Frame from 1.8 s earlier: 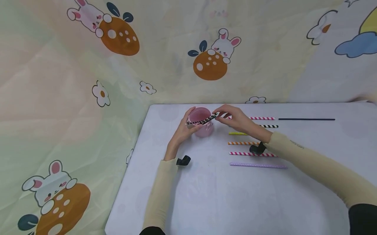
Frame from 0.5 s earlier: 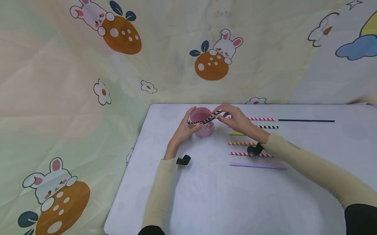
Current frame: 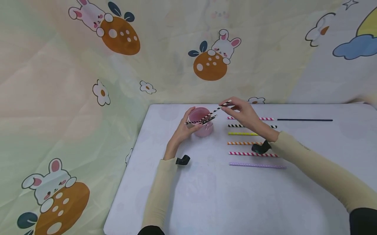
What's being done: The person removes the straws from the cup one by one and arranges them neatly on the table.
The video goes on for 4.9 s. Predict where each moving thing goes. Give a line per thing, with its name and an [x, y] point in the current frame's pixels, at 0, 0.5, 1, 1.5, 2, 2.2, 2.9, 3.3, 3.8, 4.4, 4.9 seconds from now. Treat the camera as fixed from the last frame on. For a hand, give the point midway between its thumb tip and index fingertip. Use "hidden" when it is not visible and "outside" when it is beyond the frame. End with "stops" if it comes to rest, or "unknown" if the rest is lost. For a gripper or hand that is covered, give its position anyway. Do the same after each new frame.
black and white striped straw: [215, 111] [227, 103] [243, 102] [261, 103] [276, 115] [281, 118] [300, 120] [308, 125] stops
right hand: [223, 108] [237, 100] [256, 98] [272, 100] [281, 113] [285, 115] [295, 125] [297, 128] stops

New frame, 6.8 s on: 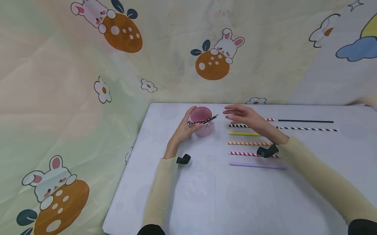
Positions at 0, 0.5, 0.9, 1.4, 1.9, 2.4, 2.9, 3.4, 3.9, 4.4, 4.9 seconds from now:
black straw with white dots: hidden hidden hidden [209, 119] [214, 113] [223, 104] [247, 96] [269, 95] [282, 109] [293, 126] [309, 134]
right hand: [229, 113] [214, 119] [212, 121] [212, 119] [218, 112] [231, 100] [256, 93] [279, 93] [287, 107] [292, 127] [298, 134]

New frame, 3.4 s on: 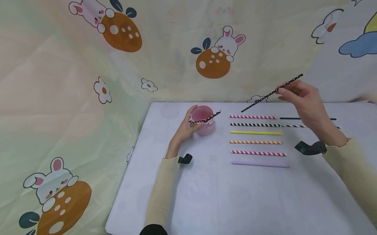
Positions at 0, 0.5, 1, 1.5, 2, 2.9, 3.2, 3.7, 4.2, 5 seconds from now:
black straw with white dots: [272, 93] [284, 108] [295, 124] [312, 132] [317, 133] stops
right hand: [281, 91] [289, 106] [295, 126] [301, 132] [306, 133] [307, 134] [307, 135] [304, 133] [286, 127] [255, 115]

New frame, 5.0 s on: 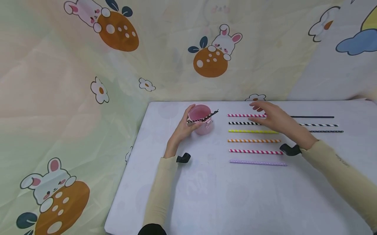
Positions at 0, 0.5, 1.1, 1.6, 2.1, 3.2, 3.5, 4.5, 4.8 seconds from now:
black and white striped straw: [208, 116] [208, 116] [208, 116] [208, 116] [208, 117] [208, 115] [213, 108] [248, 86] [263, 91]
right hand: [252, 114] [239, 112] [225, 110] [215, 113] [211, 116] [213, 112] [217, 106] [257, 82] [271, 88]

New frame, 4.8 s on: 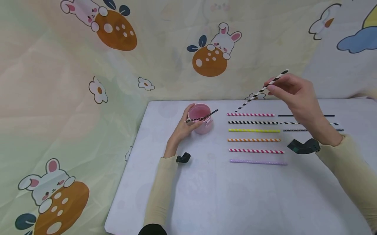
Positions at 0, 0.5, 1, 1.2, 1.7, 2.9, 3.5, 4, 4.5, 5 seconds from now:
black and white striped straw: [262, 90] [280, 106] [291, 124] [303, 132] [315, 139] stops
right hand: [271, 87] [287, 103] [290, 129] [293, 136] [303, 141] [303, 142] [299, 139] [274, 128] [252, 117] [234, 116]

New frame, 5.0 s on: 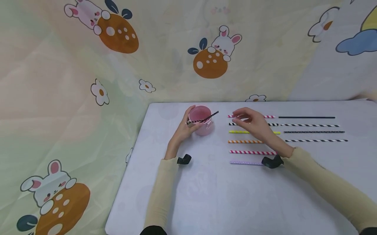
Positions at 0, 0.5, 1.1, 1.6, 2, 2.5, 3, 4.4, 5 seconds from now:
black straw with white dots: [210, 117] [210, 117] [210, 117] [210, 117] [210, 115] [211, 110] [225, 100] [283, 120] [306, 132]
right hand: [235, 117] [222, 117] [213, 117] [212, 117] [213, 114] [216, 107] [232, 97] [289, 119] [305, 136]

